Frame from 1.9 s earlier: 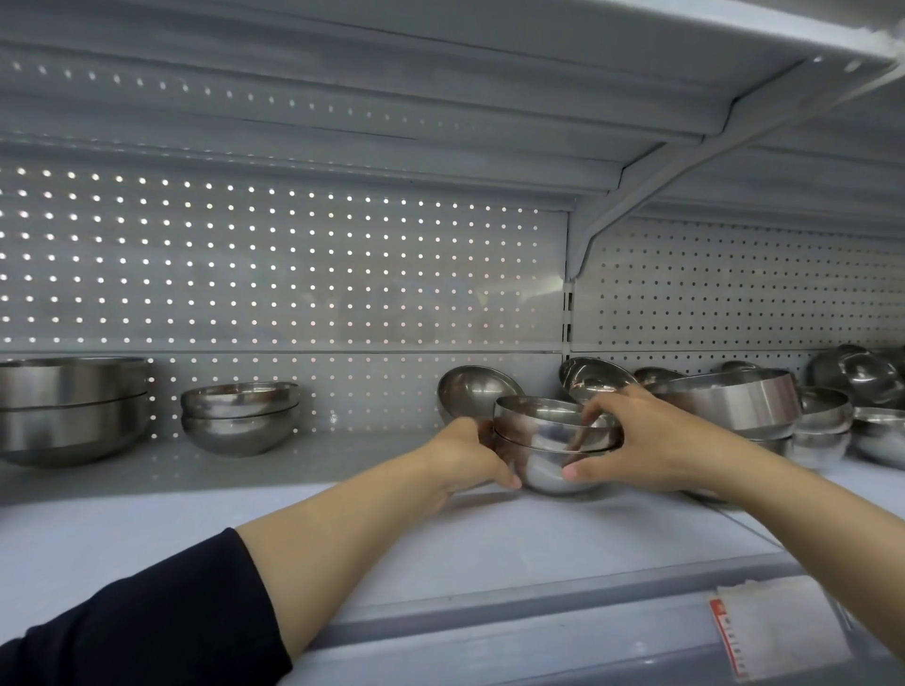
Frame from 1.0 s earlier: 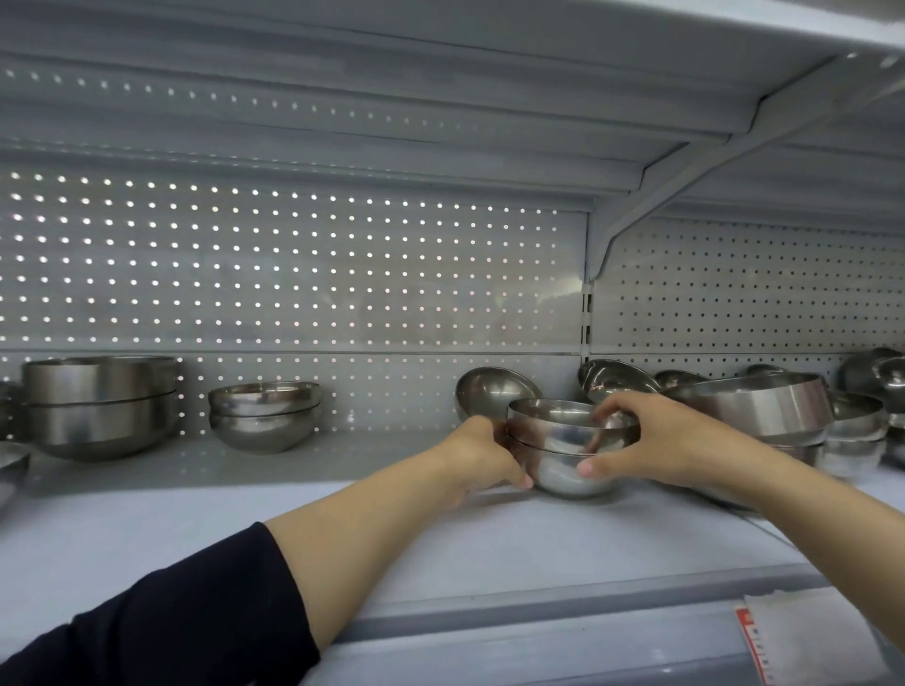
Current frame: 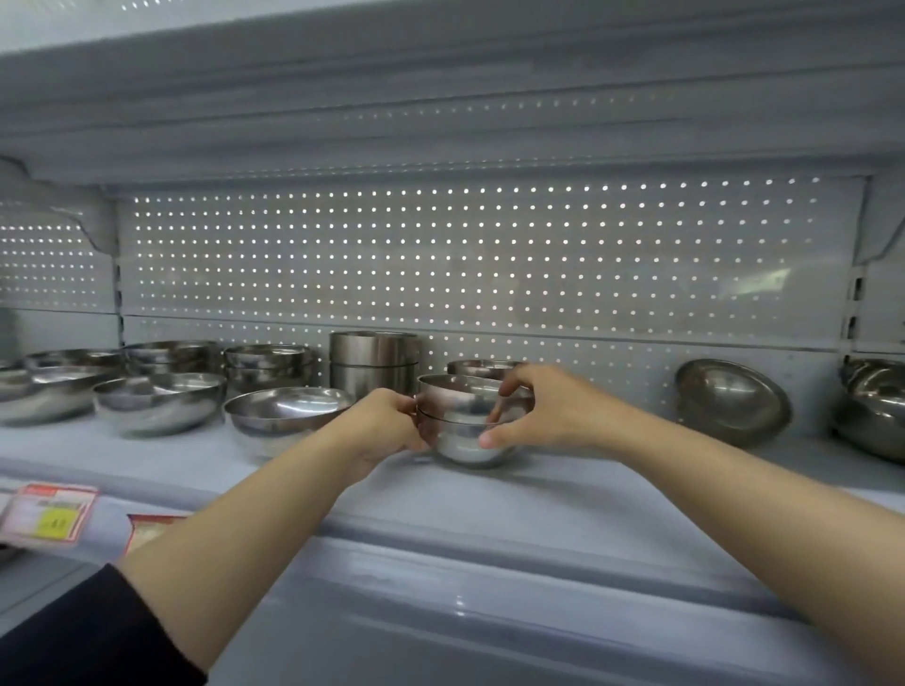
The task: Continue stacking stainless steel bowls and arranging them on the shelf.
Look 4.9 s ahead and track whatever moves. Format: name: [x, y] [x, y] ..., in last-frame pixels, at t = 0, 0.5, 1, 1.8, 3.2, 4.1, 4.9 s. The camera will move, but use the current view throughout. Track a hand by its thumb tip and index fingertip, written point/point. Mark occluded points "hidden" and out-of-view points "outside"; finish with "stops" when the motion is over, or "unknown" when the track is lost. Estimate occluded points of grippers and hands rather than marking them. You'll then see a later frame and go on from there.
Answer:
small shallow steel bowl: [731, 403] [731, 403] [724, 397] [654, 385] [623, 408] [611, 406] [611, 406]
left hand: [408, 452]/[438, 432] [590, 368]/[623, 321] [663, 408]/[649, 401] [606, 382]/[594, 378] [579, 377]/[572, 370] [844, 446]/[865, 425] outside
right hand: [473, 438]/[493, 390] [634, 337]/[648, 303] [756, 441]/[733, 403] [674, 393]/[690, 389] [642, 409]/[646, 390] outside outside

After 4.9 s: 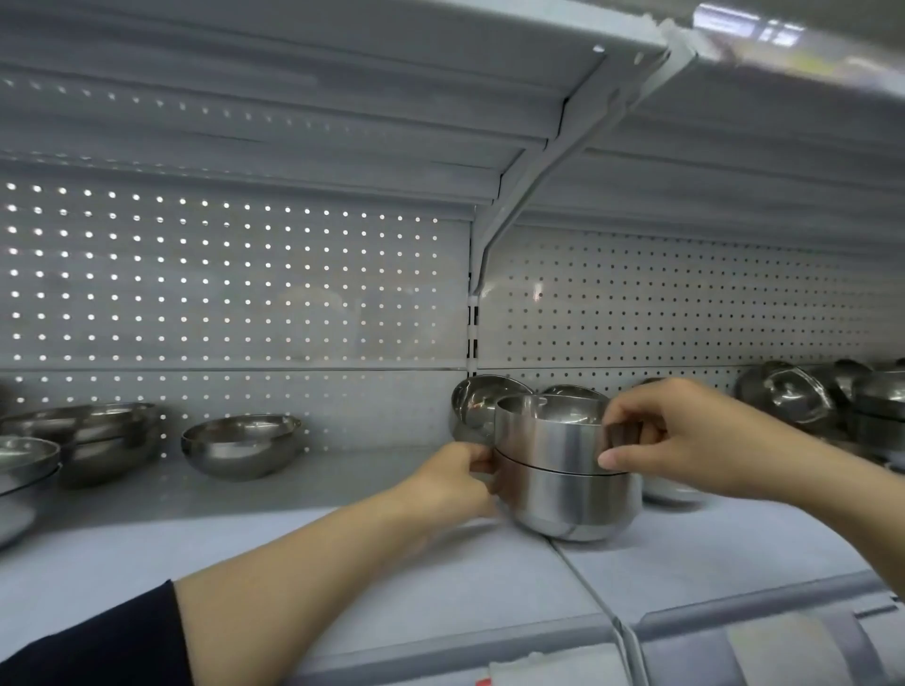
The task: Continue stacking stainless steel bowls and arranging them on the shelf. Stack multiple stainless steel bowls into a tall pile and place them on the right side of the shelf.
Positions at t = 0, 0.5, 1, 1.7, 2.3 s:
stack of two large deep steel bowls: [568, 467] [567, 467] [448, 419] [195, 480] [173, 484]
deep steel bowl: [481, 407] [481, 407] [481, 407] [481, 407] [503, 418]
left hand: [488, 501]/[515, 477] [510, 513]/[511, 453] [381, 453]/[394, 417] [34, 573]/[97, 482] [457, 405]/[437, 376]
right hand: [590, 464]/[607, 457] [607, 501]/[614, 459] [468, 445]/[470, 399] [194, 510]/[232, 433] [512, 399]/[500, 370]

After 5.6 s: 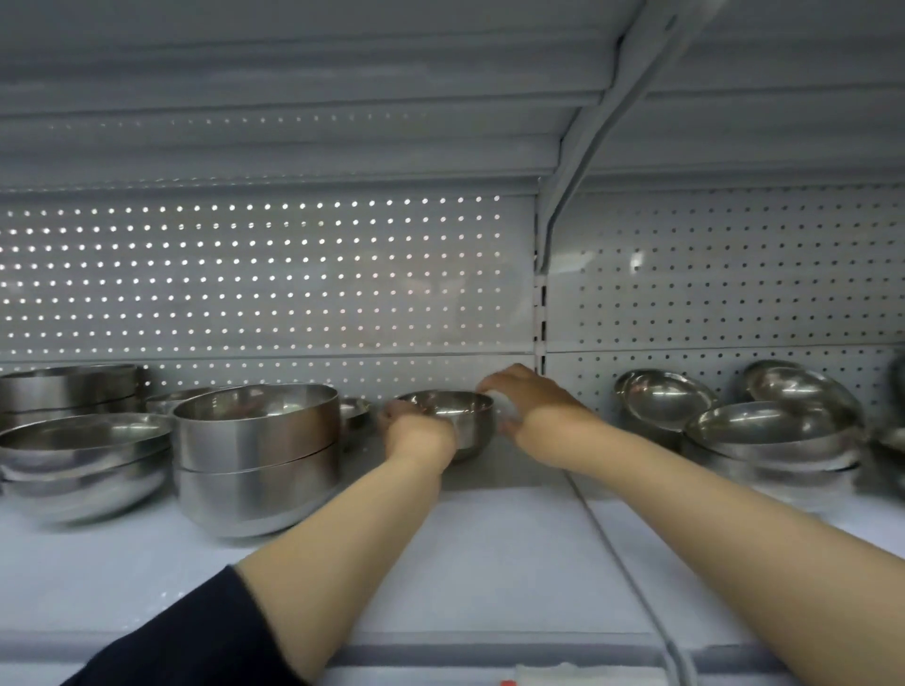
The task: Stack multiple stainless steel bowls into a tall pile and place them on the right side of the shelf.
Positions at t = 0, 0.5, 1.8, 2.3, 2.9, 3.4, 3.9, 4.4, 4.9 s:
stack of two small steel bowls: [774, 453] [792, 459] [783, 457] [571, 382] [556, 417] [560, 417] stops
left hand: [424, 421]/[409, 404] [705, 505]/[684, 460] [712, 492]/[719, 472] [526, 411]/[522, 403] [500, 431]/[502, 431] [507, 429]/[507, 429] [521, 419]/[515, 406] [648, 435]/[653, 429] [633, 433]/[631, 434]
right hand: [498, 419]/[472, 387] [861, 461]/[813, 429] [850, 506]/[828, 462] [603, 404]/[596, 376] [575, 423]/[583, 418] [570, 415]/[589, 415] [592, 391]/[596, 373] [715, 430]/[681, 424] [725, 439]/[740, 429]

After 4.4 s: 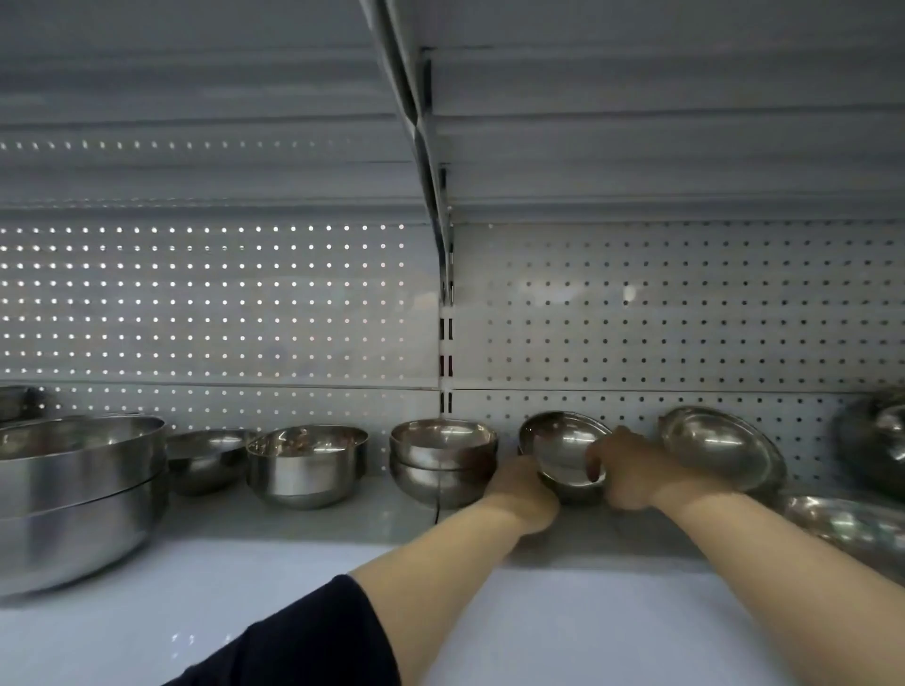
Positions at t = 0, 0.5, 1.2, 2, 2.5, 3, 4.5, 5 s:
shallow steel bowl: [566, 455] [553, 473] [403, 567] [416, 549] stops
shallow steel bowl: [846, 530] [846, 530] [846, 530] [810, 556] [600, 413] [564, 468] [585, 466] [585, 466]
shallow steel bowl: [723, 450] [723, 450] [723, 450] [723, 450] [723, 450] [723, 450] [648, 512] [641, 542]
left hand: [536, 487]/[550, 481] [495, 489]/[501, 489] [320, 567]/[333, 542] [807, 595]/[795, 556] [609, 418]/[607, 425] [534, 470]/[530, 473] [589, 556]/[593, 582] outside
right hand: [614, 486]/[585, 475] [582, 503]/[603, 492] [432, 596]/[449, 567] outside [686, 452]/[687, 436] [613, 489]/[622, 481] [713, 556]/[747, 533] [874, 596]/[845, 505]

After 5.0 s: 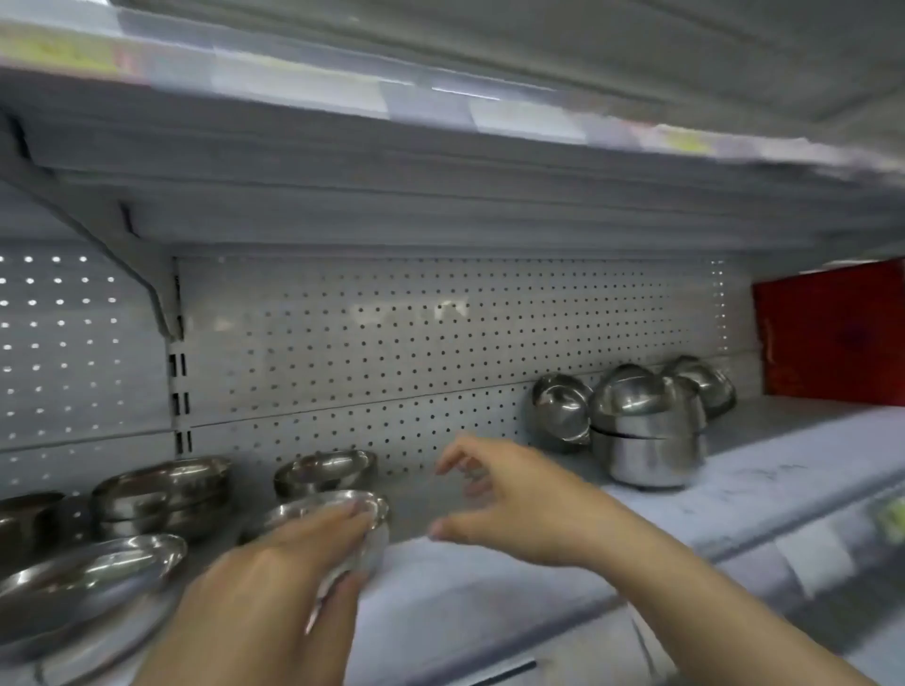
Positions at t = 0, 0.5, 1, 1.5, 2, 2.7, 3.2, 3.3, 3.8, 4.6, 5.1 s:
stack of two deep steel bowls: [648, 431] [682, 429] [670, 434] [668, 435] [640, 437] [488, 427] [478, 436] [482, 435] [477, 429] stops
left hand: [398, 583]/[430, 508] [618, 433]/[631, 438] [612, 478]/[603, 458] [615, 477]/[604, 451] [585, 479]/[578, 457] [451, 452]/[459, 453] [443, 472]/[437, 470] [452, 470]/[455, 475] [556, 401]/[548, 402] [552, 455]/[559, 426] [562, 418]/[547, 419]
right hand: [418, 528]/[426, 470] [690, 437]/[663, 413] [672, 413]/[687, 422] [682, 426]/[672, 415] [678, 456]/[653, 395] [515, 439]/[499, 387] [511, 448]/[500, 391] [514, 449]/[500, 394] [610, 331]/[596, 310] [609, 430]/[607, 435] [605, 408]/[607, 406]

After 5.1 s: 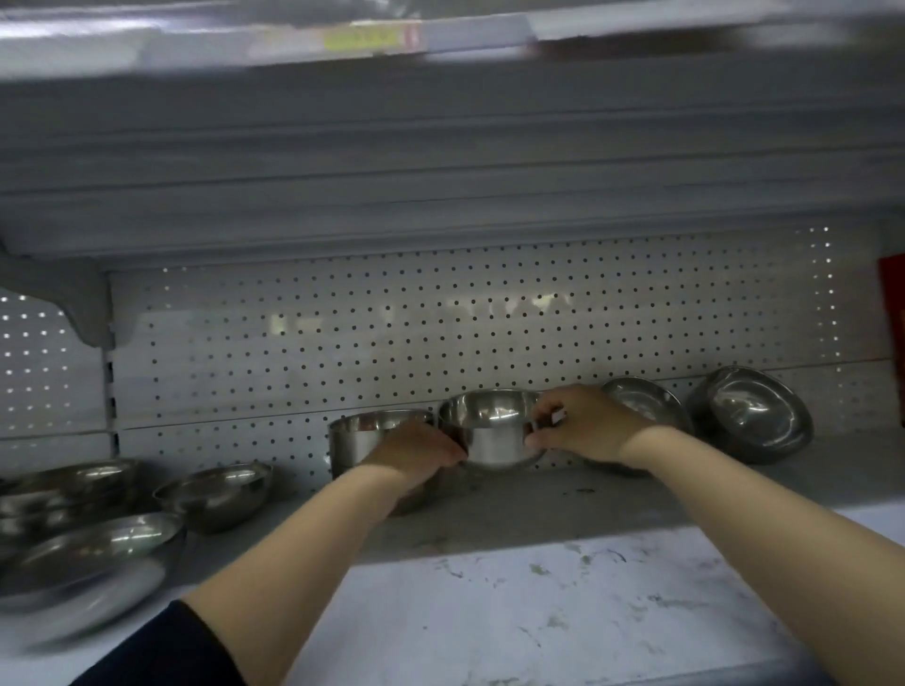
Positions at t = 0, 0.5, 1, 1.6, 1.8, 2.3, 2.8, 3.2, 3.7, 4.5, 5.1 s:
deep steel bowl: [493, 429] [346, 509] [337, 537] [311, 535] stops
deep steel bowl: [648, 406] [648, 406] [648, 406] [646, 420] [645, 424] [617, 424] [562, 455] [602, 456] stops
deep steel bowl: [751, 414] [751, 414] [751, 414] [751, 414] [751, 414] [751, 414] [751, 414] [751, 414] [759, 413] [737, 420] [667, 408]
left hand: [465, 450]/[457, 448] [258, 547]/[258, 562] [244, 564]/[256, 568] [611, 432]/[592, 406] [602, 451]/[576, 411] [566, 433]/[564, 430] [507, 470]/[503, 469] [581, 395]/[571, 341] [717, 422]/[703, 413] [706, 438]/[714, 432] [615, 405]/[614, 408]
right hand: [521, 442]/[530, 438] [376, 510]/[390, 502] [361, 560]/[374, 506] [660, 406]/[645, 370] [672, 431]/[640, 398] [646, 439]/[656, 434] [580, 457]/[597, 452] [662, 376]/[646, 349] [797, 419]/[797, 414] [805, 433]/[795, 439] [738, 419]/[733, 411]

